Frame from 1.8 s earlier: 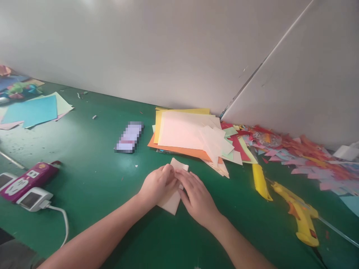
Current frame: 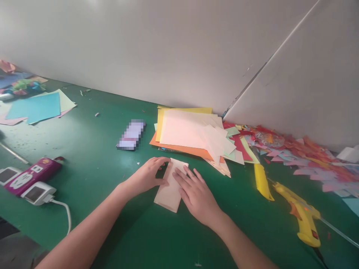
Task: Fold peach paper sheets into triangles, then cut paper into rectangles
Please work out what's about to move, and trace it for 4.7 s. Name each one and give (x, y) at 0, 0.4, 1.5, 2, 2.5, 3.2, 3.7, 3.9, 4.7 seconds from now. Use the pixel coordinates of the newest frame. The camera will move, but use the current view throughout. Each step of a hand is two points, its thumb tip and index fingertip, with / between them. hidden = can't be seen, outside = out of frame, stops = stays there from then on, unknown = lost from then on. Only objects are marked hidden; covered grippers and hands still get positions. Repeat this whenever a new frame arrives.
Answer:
peach paper sheet: (171, 185) (171, 186) (183, 182) stops
left hand: (168, 181)/(172, 161) (165, 197)/(172, 158) (175, 178)/(180, 173) (173, 178)/(177, 176) (177, 198)/(180, 173) (170, 194)/(181, 171) (169, 191)/(182, 170) (171, 191)/(182, 170) (181, 198)/(182, 173)
right hand: (180, 188)/(171, 173) (181, 188)/(171, 173) (195, 184)/(181, 171) (185, 191)/(180, 175) (183, 192)/(175, 175) unknown

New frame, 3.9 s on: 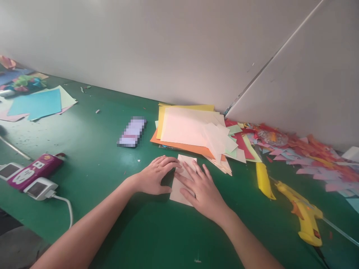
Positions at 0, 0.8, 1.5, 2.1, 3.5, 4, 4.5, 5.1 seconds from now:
peach paper sheet: (184, 180) (184, 181) (185, 180) (184, 180) (182, 188) (181, 185) (180, 180) (184, 182)
left hand: (171, 188)/(183, 168) (181, 195)/(183, 171) (182, 194)/(183, 172) (182, 194)/(182, 172) (176, 173)/(177, 160) (174, 161)/(173, 157) (179, 167)/(182, 173) (183, 174)/(181, 161)
right hand: (182, 189)/(175, 172) (188, 181)/(185, 170) (198, 157)/(205, 157) (193, 207)/(203, 204) (184, 195)/(181, 167) (192, 182)/(181, 180) (191, 177)/(193, 184) (192, 176)/(189, 174)

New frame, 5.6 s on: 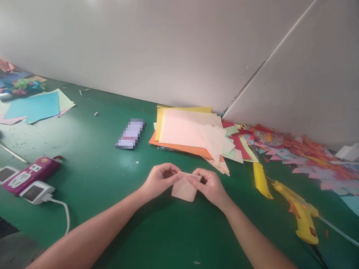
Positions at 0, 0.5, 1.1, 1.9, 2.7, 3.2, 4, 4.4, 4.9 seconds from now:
peach paper sheet: (185, 187) (185, 188) (185, 184) (183, 178) (181, 180) (185, 183) (178, 177) stops
left hand: (183, 175)/(181, 175) (182, 176)/(178, 178) (179, 173)/(175, 176) (176, 167)/(171, 171) (179, 174)/(179, 176) (181, 172)/(177, 173) (168, 171)/(170, 178) (168, 171)/(171, 176) (169, 169)/(173, 174)
right hand: (189, 178)/(194, 185) (189, 179)/(190, 184) (195, 171)/(193, 177) (191, 170)/(190, 170) (187, 184)/(182, 183) (188, 176)/(188, 174) (187, 168)/(193, 165) (187, 166)/(194, 168) (180, 187)/(193, 184)

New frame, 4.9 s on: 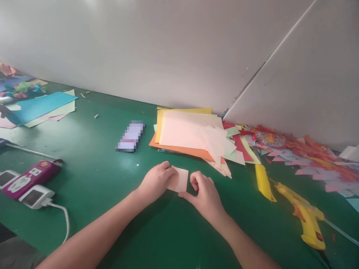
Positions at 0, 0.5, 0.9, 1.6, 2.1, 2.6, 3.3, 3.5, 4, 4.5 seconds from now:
peach paper sheet: (178, 180) (178, 172) (180, 175) (180, 178) (181, 184) (195, 195) (183, 185) (182, 189) (187, 190) (182, 182)
left hand: (170, 172)/(174, 176) (173, 163)/(171, 154) (177, 171)/(178, 162) (177, 183)/(184, 161) (176, 191)/(186, 164) (182, 187)/(188, 178) (184, 184)/(183, 169) (183, 185)/(177, 164) (181, 193)/(178, 178) (167, 172)/(173, 164)
right hand: (181, 190)/(194, 187) (180, 184)/(182, 167) (186, 183)/(185, 169) (190, 187)/(187, 164) (196, 174)/(192, 178) (199, 171)/(204, 172) (189, 177)/(189, 171) (193, 182)/(184, 167) (189, 191)/(197, 156) (195, 180)/(199, 154)

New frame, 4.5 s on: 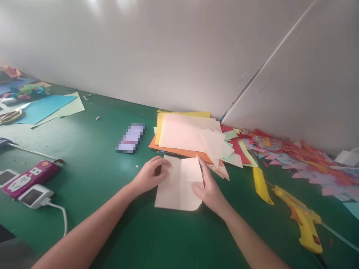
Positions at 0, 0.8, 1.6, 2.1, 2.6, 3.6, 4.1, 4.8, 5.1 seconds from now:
peach paper sheet: (180, 183) (181, 189) (182, 192) (182, 193) (181, 193) stops
left hand: (166, 173)/(171, 165) (180, 198)/(185, 185) (181, 202)/(186, 182) (181, 201)/(180, 178) (181, 202)/(179, 176) (180, 203)/(179, 172) (181, 202)/(182, 174) stops
right hand: (193, 181)/(197, 156) (195, 173)/(195, 160) (195, 172)/(195, 160) (190, 178)/(184, 175) (187, 188)/(179, 189) (187, 192)/(176, 187) stops

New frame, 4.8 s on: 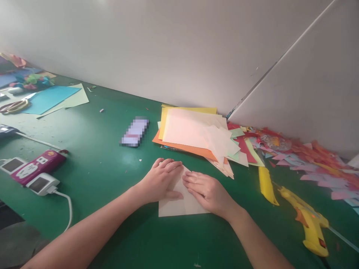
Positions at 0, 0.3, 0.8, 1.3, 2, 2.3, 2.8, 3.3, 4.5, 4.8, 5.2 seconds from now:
left hand: (185, 198)/(185, 168) (184, 197)/(186, 170) (183, 197)/(182, 175) (184, 199)/(183, 170) (173, 166)/(169, 182) (171, 162)/(165, 181) (175, 175)/(174, 190) (180, 176)/(182, 178) (183, 183)/(185, 180) stops
right hand: (190, 188)/(179, 184) (190, 189)/(179, 184) (190, 188)/(179, 185) (191, 188)/(180, 184) (191, 188)/(180, 184) (190, 189)/(180, 184) (191, 188)/(180, 185) (191, 188)/(179, 185) (193, 179)/(184, 176) (194, 178)/(185, 177) (212, 193)/(203, 190)

